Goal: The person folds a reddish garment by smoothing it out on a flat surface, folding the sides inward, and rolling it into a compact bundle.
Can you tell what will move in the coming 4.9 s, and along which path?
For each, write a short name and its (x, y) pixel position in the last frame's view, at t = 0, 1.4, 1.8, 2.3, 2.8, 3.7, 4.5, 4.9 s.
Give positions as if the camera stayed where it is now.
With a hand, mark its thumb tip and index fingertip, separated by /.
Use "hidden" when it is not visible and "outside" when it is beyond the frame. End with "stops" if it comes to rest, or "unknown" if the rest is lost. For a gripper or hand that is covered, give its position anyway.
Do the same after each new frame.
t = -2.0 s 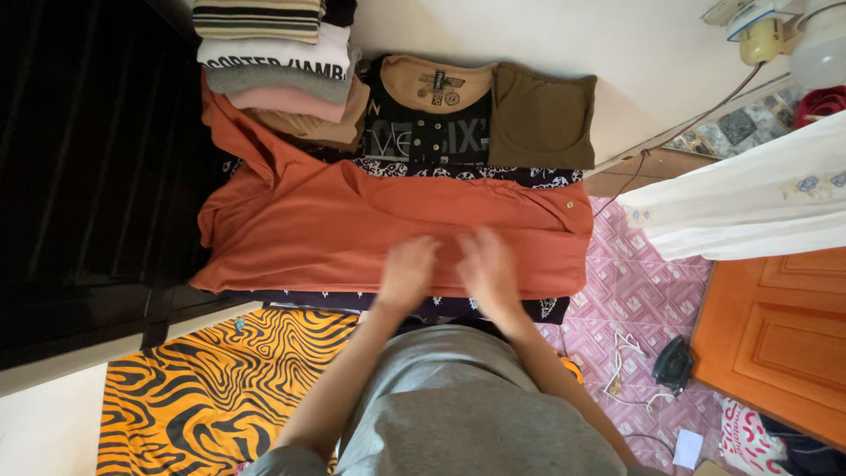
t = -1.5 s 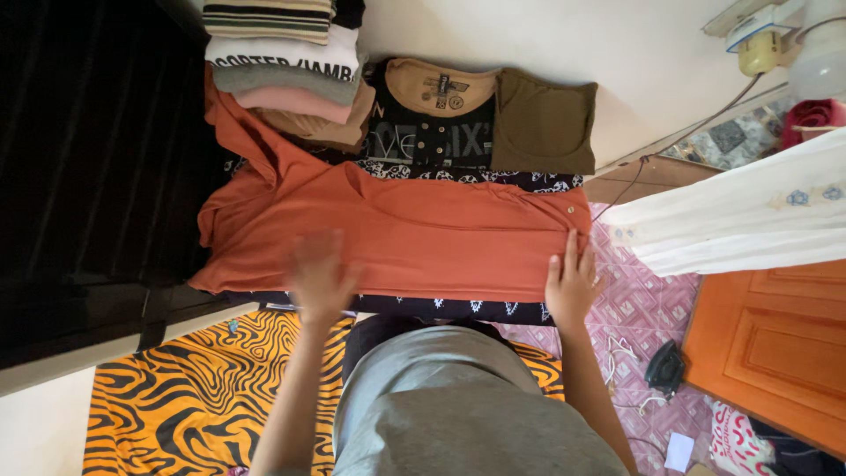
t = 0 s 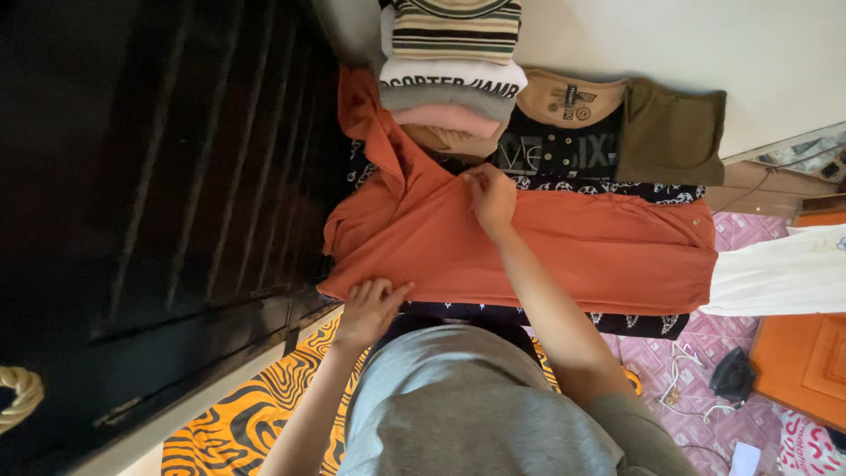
left hand: (394, 307)/(407, 282) (419, 273)/(415, 232) (441, 271)/(426, 234) (501, 263)/(505, 223) (524, 251)/(518, 225) (556, 256)/(562, 219) (555, 255)/(562, 219) (486, 186)/(482, 167)
right hand: (470, 175)/(472, 173) (469, 268)/(472, 232) (590, 244)/(621, 220) (583, 275)/(605, 242) (625, 254)/(645, 240) (690, 214)/(694, 213) (713, 201)/(719, 199) (693, 225)/(683, 231)

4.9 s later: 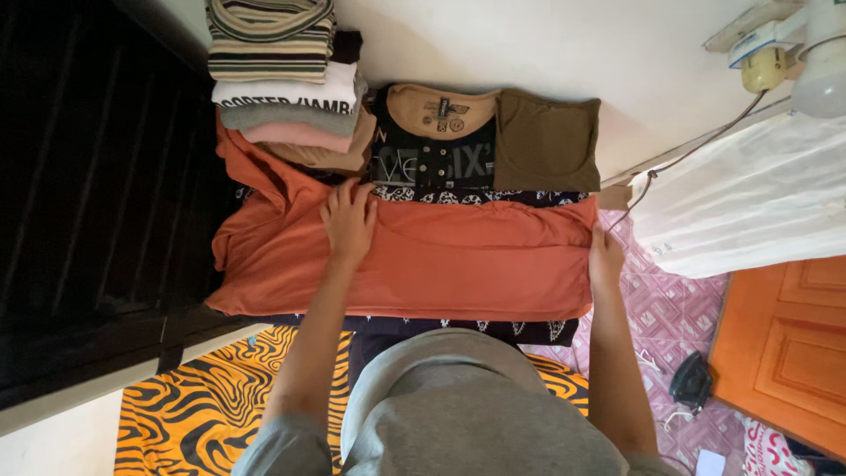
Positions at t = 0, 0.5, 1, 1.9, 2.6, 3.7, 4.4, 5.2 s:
left hand: (373, 203)/(368, 184) (376, 203)/(365, 191) (419, 251)/(415, 223) (346, 258)/(307, 235) (255, 295)/(234, 264) (316, 282)/(309, 254) (324, 289)/(315, 259) (369, 262)/(369, 232)
right hand: (598, 226)/(594, 232) (614, 248)/(619, 259) (566, 245)/(579, 230) (517, 263)/(549, 236) (510, 261)/(543, 240) (313, 281)/(305, 248) (309, 284)/(300, 249) (371, 282)/(384, 245)

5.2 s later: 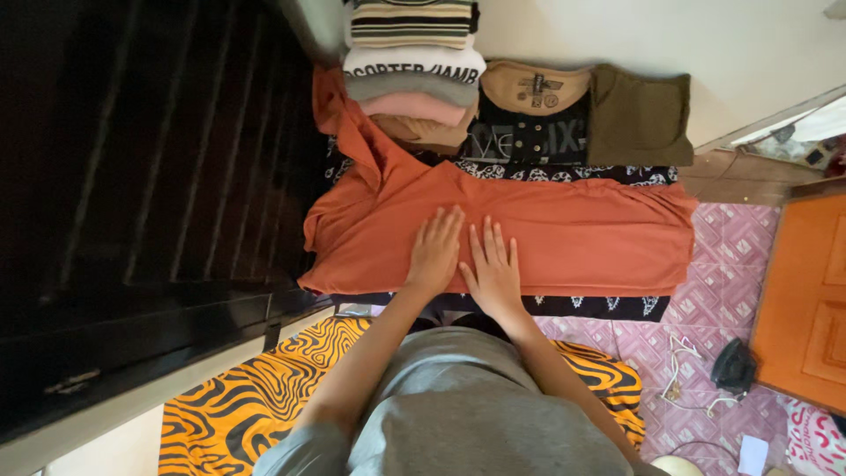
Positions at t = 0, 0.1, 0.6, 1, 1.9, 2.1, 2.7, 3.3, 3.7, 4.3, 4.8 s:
left hand: (457, 243)/(460, 212) (457, 244)/(455, 208) (457, 247)/(451, 210) (509, 240)/(517, 206) (431, 253)/(415, 216) (339, 254)/(319, 230) (497, 246)/(499, 211) (501, 228)/(505, 196) (507, 226)/(510, 194) (474, 262)/(472, 228) (379, 255)/(360, 235)
right hand: (464, 263)/(480, 225) (476, 265)/(493, 226) (625, 258)/(653, 242) (538, 242)/(555, 208) (600, 252)/(620, 220) (624, 250)/(651, 225) (520, 259)/(528, 222) (499, 227)/(504, 193) (609, 215)/(637, 189) (549, 262)/(561, 226) (601, 250)/(639, 225)

